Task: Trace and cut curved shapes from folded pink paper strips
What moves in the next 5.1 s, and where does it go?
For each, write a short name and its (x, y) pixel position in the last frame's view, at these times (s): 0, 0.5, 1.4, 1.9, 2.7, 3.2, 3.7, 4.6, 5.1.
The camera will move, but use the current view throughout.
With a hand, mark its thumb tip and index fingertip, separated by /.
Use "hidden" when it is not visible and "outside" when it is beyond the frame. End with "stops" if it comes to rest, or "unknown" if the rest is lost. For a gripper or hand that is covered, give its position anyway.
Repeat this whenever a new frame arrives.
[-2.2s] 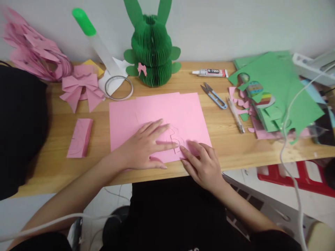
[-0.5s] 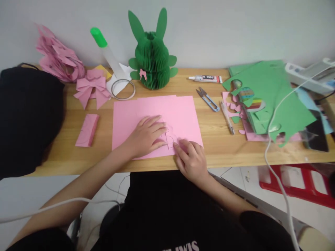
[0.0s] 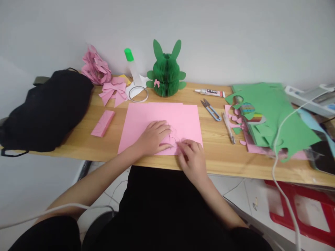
curved pink paper template: (174, 138) (175, 138) (197, 142) (199, 143) (201, 142) (202, 141) (209, 139) (201, 152) (195, 150)
folded pink paper strip: (170, 139) (171, 144) (167, 141) (166, 140) (168, 137) (169, 129) (175, 132) (178, 138) (183, 143)
left hand: (172, 145)/(172, 133) (175, 147)/(170, 137) (170, 142)/(170, 139) (173, 137)/(167, 134) (171, 140)/(175, 124) (178, 128)/(173, 126) (169, 134)/(169, 132) (169, 148)/(173, 142) (175, 148)/(176, 143)
right hand: (181, 149)/(177, 142) (175, 141)/(180, 140) (197, 139)/(196, 141) (200, 138)/(199, 141) (202, 137)/(201, 144) (202, 135)/(201, 141) (210, 136)/(208, 142) (201, 146)/(198, 151) (198, 146)/(195, 150)

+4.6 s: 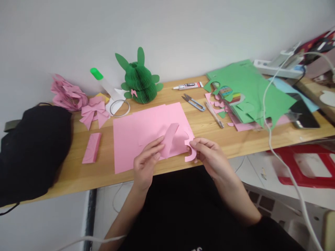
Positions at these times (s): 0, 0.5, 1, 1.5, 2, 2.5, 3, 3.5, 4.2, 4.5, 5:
curved pink paper template: (191, 148) (185, 148) (190, 147) (195, 141) (206, 128) (181, 137) (171, 137) stops
left hand: (161, 153)/(163, 146) (167, 152)/(166, 147) (158, 151)/(156, 148) (168, 147)/(167, 130) (165, 126)/(169, 128) (162, 143)/(163, 139) (159, 134)/(163, 133) (161, 135)/(165, 131) stops
right hand: (190, 142)/(189, 147) (187, 143)/(186, 147) (189, 141)/(188, 144) (192, 134)/(186, 137) (204, 125)/(200, 129) (179, 132)/(182, 141) (170, 135)/(171, 141) stops

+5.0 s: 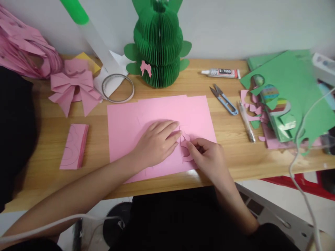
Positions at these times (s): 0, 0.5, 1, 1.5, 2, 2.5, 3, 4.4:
right hand: (187, 142)/(186, 151) (192, 154)/(188, 143) (190, 155)/(186, 144) (191, 155)/(186, 145) (191, 155)/(186, 145) (192, 155)/(185, 144) (191, 156)/(184, 144) (188, 157)/(186, 145)

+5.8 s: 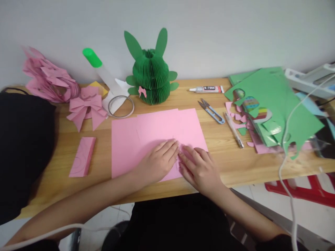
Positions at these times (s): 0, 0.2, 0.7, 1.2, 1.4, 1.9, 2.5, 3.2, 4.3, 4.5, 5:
clear pen: (234, 130) (234, 130) (234, 131) (235, 132) (224, 119) (205, 132) (204, 135) (203, 134) (205, 135) stops
left hand: (172, 157)/(178, 149) (173, 157)/(178, 149) (181, 172)/(181, 150) stops
right hand: (181, 163)/(178, 154) (182, 163)/(178, 154) (211, 115)/(210, 110) (233, 121)/(231, 113) (229, 113)/(224, 102) (186, 121)/(180, 127) (183, 131)/(179, 135) (183, 131)/(179, 135) (186, 132)/(182, 137) stops

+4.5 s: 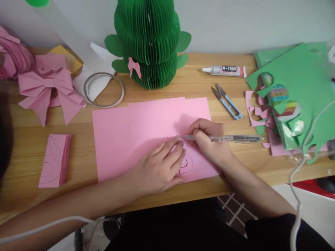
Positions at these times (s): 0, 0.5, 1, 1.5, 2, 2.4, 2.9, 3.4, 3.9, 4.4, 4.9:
clear pen: (222, 138) (223, 139) (224, 139) (225, 138) (227, 139) (228, 139) (238, 140) (236, 158) (228, 157) (230, 162) (230, 165)
right hand: (195, 132)/(190, 138) (196, 133)/(191, 139) (197, 135)/(192, 142) (198, 135)/(193, 142) (199, 135)/(195, 143) (199, 135)/(195, 143) (203, 128)/(199, 139) (210, 141)/(202, 147) (205, 144)/(198, 148) (205, 147)/(199, 154) (203, 150)/(195, 157)

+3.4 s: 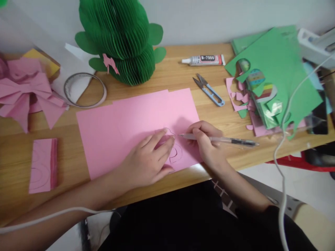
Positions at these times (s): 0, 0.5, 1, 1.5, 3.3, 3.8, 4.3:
clear pen: (218, 139) (212, 140) (213, 145) (213, 147) hidden hidden hidden
right hand: (195, 128)/(187, 134) (190, 131)/(185, 137) (191, 134)/(186, 141) (189, 137)/(182, 145) unknown

